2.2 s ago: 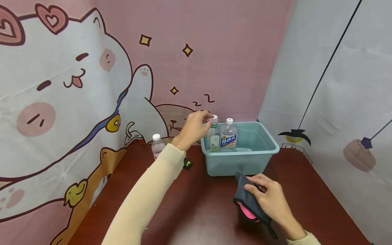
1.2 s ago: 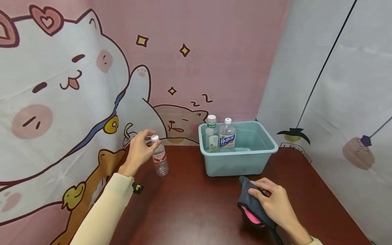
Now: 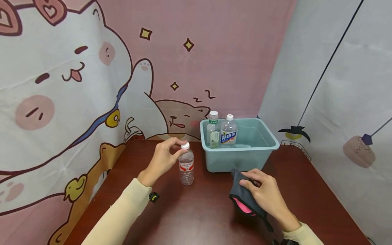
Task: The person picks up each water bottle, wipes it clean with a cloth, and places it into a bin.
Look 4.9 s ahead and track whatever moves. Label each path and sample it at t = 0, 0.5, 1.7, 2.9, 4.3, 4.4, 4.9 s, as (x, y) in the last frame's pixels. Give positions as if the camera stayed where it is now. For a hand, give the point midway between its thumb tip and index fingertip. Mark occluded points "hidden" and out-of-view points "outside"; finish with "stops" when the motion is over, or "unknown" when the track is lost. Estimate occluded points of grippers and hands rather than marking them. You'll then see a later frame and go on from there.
clear water bottle with red label: (186, 164) (198, 172) (209, 176) stops
dark gray and pink cloth: (245, 195) (236, 187) (220, 177) (223, 198) (219, 175) stops
left hand: (190, 149) (204, 156) (213, 161) stops
right hand: (243, 178) (235, 170) (218, 166) (220, 188) (217, 161) stops

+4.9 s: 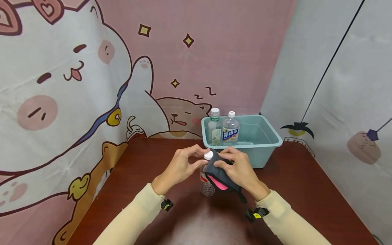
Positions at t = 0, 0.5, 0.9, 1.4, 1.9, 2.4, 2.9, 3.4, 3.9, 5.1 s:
dark gray and pink cloth: (220, 173) (225, 180) (225, 188) (225, 196) (226, 197) (224, 189) (222, 176) (221, 173) (225, 189) (224, 186)
right hand: (218, 160) (223, 168) (222, 176) (222, 188) (221, 186) (221, 177) (221, 162) (220, 161) (222, 177) (222, 174)

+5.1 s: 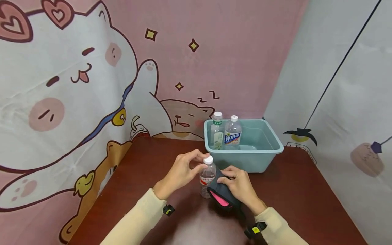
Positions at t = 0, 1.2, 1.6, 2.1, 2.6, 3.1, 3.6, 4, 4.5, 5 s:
dark gray and pink cloth: (223, 190) (226, 175) (230, 174) (220, 176) (222, 180) (222, 191) (222, 199) (222, 199) (221, 192) (216, 179)
right hand: (221, 177) (228, 162) (233, 161) (219, 163) (219, 168) (220, 180) (220, 191) (219, 189) (219, 179) (216, 165)

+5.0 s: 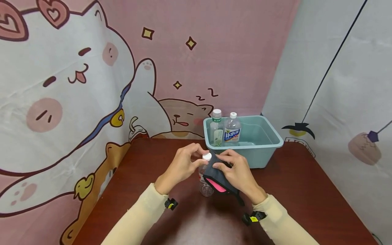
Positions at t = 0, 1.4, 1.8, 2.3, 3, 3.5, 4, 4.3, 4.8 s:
dark gray and pink cloth: (219, 175) (224, 195) (224, 198) (224, 190) (219, 173) (221, 175) (225, 186) (226, 194) (226, 195)
right hand: (218, 162) (221, 184) (221, 187) (221, 176) (216, 159) (218, 163) (221, 174) (221, 182) (220, 183)

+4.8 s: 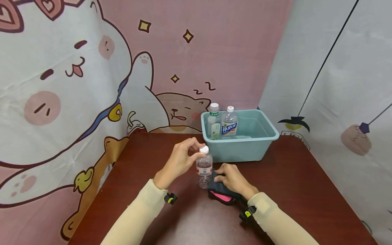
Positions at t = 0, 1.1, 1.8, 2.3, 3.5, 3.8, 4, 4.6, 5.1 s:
dark gray and pink cloth: (223, 187) (216, 166) (217, 166) (229, 163) (219, 167) (223, 172) (224, 179) (224, 189) (223, 181)
right hand: (218, 176) (214, 153) (217, 153) (230, 149) (218, 154) (221, 161) (221, 168) (220, 179) (220, 169)

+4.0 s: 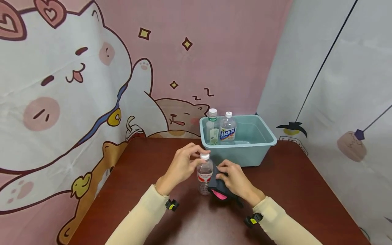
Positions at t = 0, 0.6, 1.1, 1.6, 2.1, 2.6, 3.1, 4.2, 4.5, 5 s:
dark gray and pink cloth: (222, 184) (223, 194) (221, 186) (218, 173) (215, 174) (219, 185) (221, 193) (219, 179) (218, 176) (214, 171)
right hand: (219, 173) (218, 184) (218, 174) (216, 161) (214, 162) (218, 173) (218, 184) (217, 167) (217, 164) (213, 158)

